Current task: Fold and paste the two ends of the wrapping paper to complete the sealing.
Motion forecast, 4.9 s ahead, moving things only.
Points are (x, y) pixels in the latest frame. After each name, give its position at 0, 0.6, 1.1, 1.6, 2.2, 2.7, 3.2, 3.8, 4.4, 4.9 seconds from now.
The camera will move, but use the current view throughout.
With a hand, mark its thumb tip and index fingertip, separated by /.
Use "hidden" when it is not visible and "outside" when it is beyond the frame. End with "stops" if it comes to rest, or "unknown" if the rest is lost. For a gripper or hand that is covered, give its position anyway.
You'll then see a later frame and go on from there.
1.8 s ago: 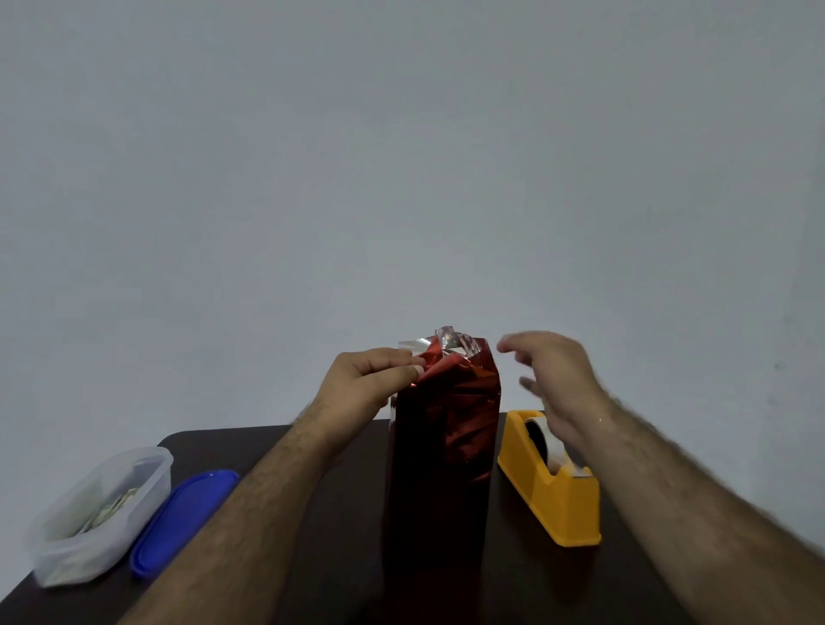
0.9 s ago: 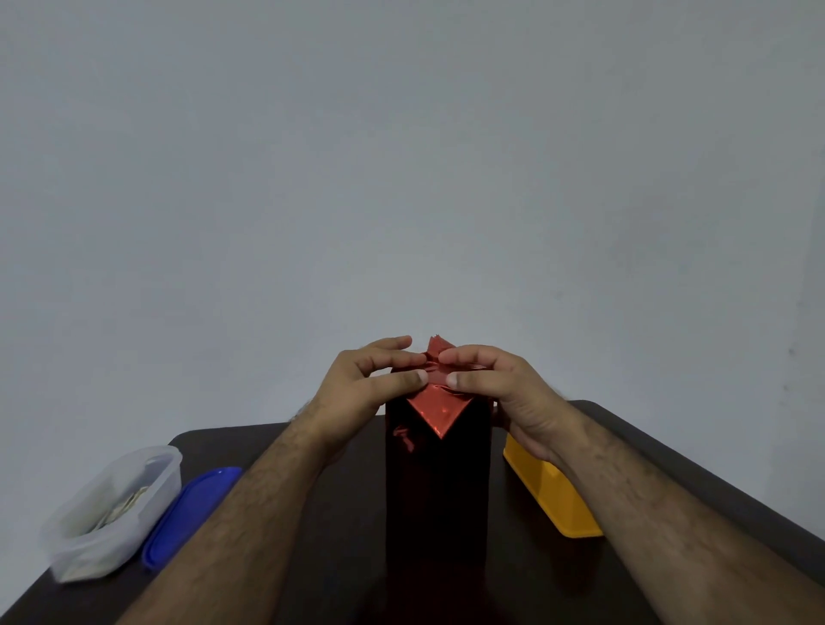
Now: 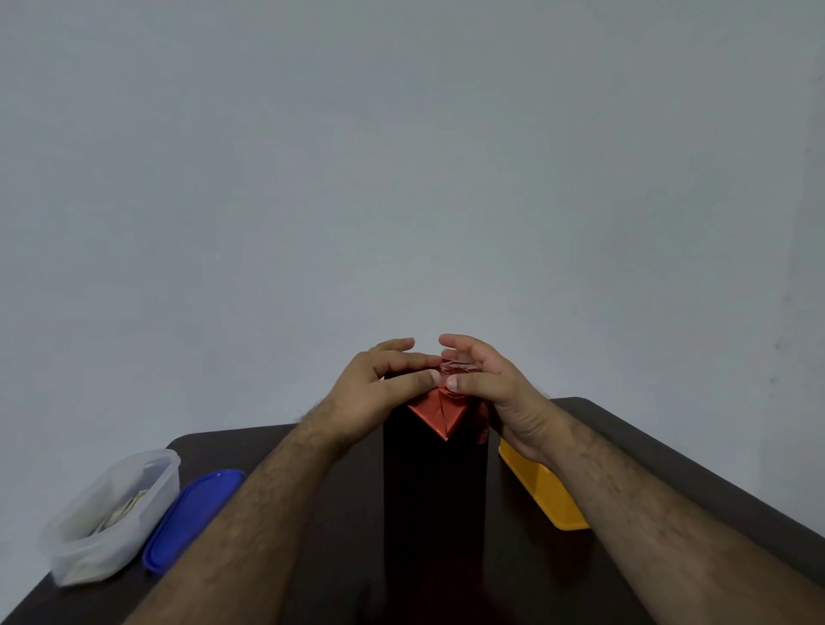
left hand: (439, 375)/(445, 354) (443, 375)/(443, 352) (449, 385)/(442, 355) (424, 346)/(421, 315) (417, 365)/(411, 367) (420, 373)/(418, 370) (425, 386)/(419, 360) (431, 371)/(424, 368) (438, 386)/(425, 370) (442, 380)/(426, 366)
right hand: (446, 381)/(439, 339) (448, 378)/(447, 344) (534, 379)/(532, 401) (540, 363)/(527, 370) (445, 319)/(440, 358) (469, 326)/(449, 346) (518, 310)/(488, 327) (566, 374)/(561, 395) (562, 442)/(573, 439) (569, 459)/(582, 455)

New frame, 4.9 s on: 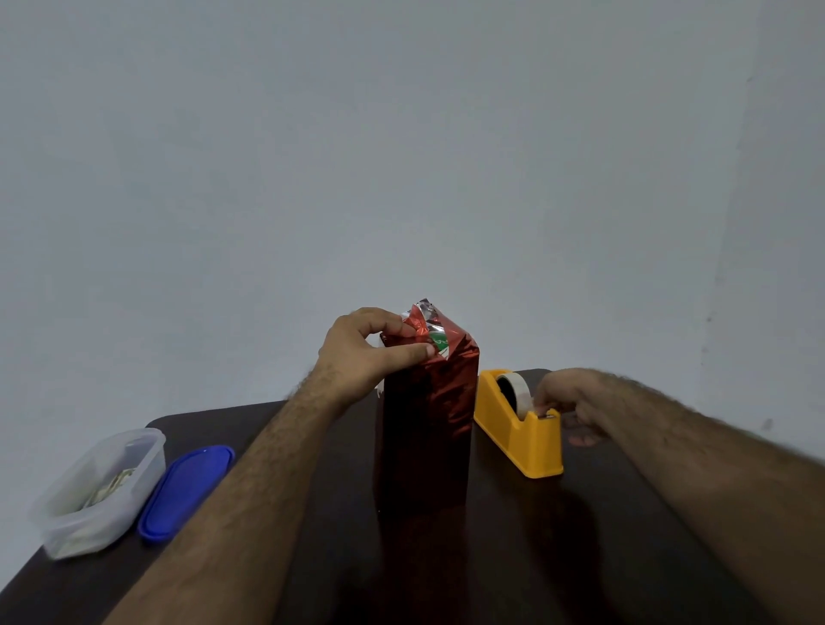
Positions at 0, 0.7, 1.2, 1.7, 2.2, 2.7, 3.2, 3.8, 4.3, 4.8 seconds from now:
piece of clear tape: hidden (544, 414) (547, 421) (546, 415) (422, 306) (413, 330) (421, 339) (421, 337) hidden hidden
right hand: (536, 418)/(546, 415) (545, 427)/(555, 420) (548, 415)/(548, 428) (545, 410)/(541, 415) (424, 300)/(413, 301) (424, 326)/(418, 330) (430, 340)/(428, 331) (416, 342)/(425, 310) (444, 332)/(425, 283) (407, 316)/(400, 269)

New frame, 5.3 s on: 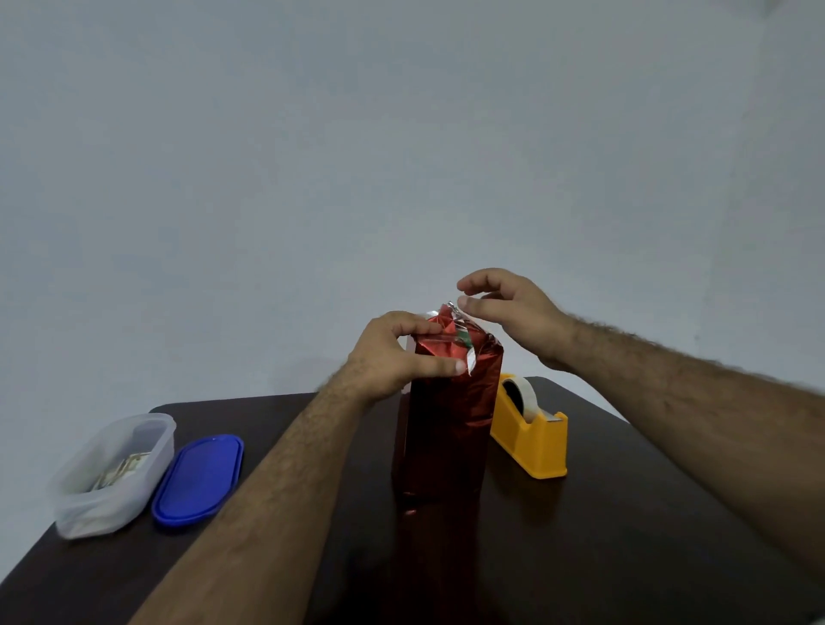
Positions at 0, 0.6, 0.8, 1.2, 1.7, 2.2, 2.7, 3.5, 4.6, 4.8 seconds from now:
left hand: (464, 364)/(446, 330) (414, 312)/(431, 295) (411, 318)/(404, 285) (463, 351)/(450, 332) (416, 297)/(425, 305) (459, 364)/(452, 332) (446, 338)/(457, 319) (444, 335)/(445, 331) (443, 310)/(452, 307) (428, 315)/(428, 317)
right hand: (459, 299)/(460, 288) (487, 325)/(475, 326) (478, 335)/(463, 334) (491, 320)/(457, 334) (468, 341)/(460, 340) (458, 343)/(447, 332) (467, 332)/(452, 330) (450, 338)/(443, 332) (462, 321)/(445, 313) (484, 327)/(475, 319)

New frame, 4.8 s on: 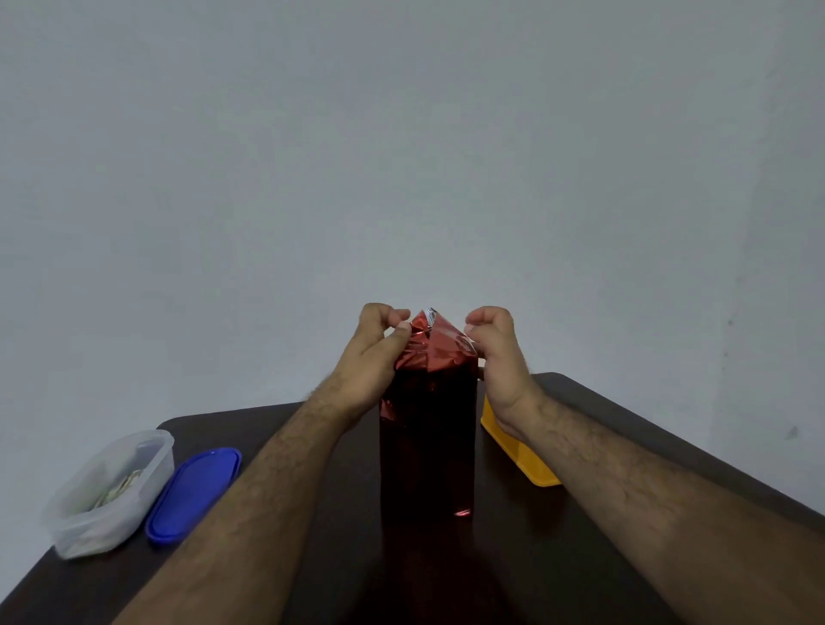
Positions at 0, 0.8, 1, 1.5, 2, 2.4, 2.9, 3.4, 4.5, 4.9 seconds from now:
left hand: (407, 321)/(408, 324) (442, 369)/(441, 334) (436, 366)/(442, 334) (408, 349)/(413, 326) (420, 350)/(432, 335) (425, 350)/(430, 323) (443, 358)/(444, 333) (451, 356)/(448, 339) stops
right hand: (466, 331)/(460, 322) (439, 344)/(432, 324) (466, 327)/(445, 324) (457, 331)/(443, 327) (449, 342)/(440, 332) (428, 350)/(426, 335) (466, 322)/(437, 323) (553, 410)/(567, 411) (556, 435)/(580, 431) (559, 433)/(558, 442)

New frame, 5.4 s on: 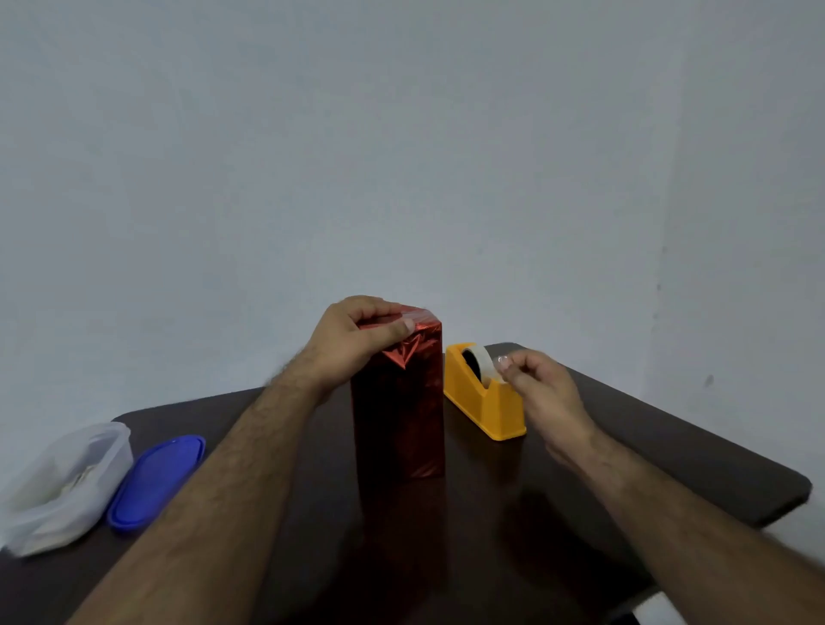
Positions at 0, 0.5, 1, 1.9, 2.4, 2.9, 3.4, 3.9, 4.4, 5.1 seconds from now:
box wrapped in red foil paper: (398, 396) (392, 389) (392, 391) (391, 387) (392, 387) (393, 388) (398, 383) (399, 382) (391, 393) (378, 367)
piece of clear tape: (503, 363) (383, 300) (388, 314) hidden hidden hidden hidden hidden hidden hidden
left hand: (411, 322)/(405, 311) (405, 317)/(401, 313) (405, 316)/(396, 322) (416, 328)/(408, 303) (418, 326)/(414, 306) (407, 338)/(402, 290) (378, 327)/(370, 316) (367, 304)/(371, 306) (390, 302)/(350, 279) (339, 306)/(338, 277)
right hand: (501, 360)/(496, 372) (379, 300)/(384, 305) (381, 318)/(393, 309) (391, 295)/(404, 282) (389, 308)/(405, 295) (407, 259)/(401, 268) (401, 316)/(402, 306) (392, 275)/(394, 296) (392, 292)/(385, 259) (407, 319)/(383, 283)

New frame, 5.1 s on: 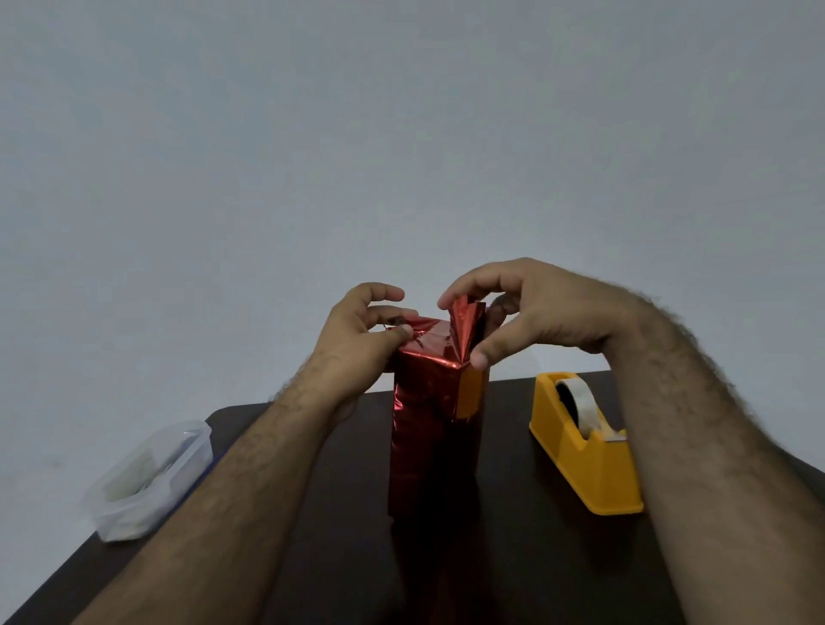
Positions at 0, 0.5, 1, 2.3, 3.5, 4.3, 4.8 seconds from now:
left hand: (402, 334)/(402, 301) (431, 344)/(409, 342) (423, 336)/(413, 341) (422, 310)/(412, 337) (408, 323)/(413, 330) (417, 331)/(393, 287) (412, 330)/(415, 322)
right hand: (474, 362)/(449, 313) (435, 340)/(431, 323) (440, 306)/(430, 283) (434, 329)/(428, 311) (434, 311)/(430, 316) (440, 339)/(442, 311) (429, 326)/(442, 306)

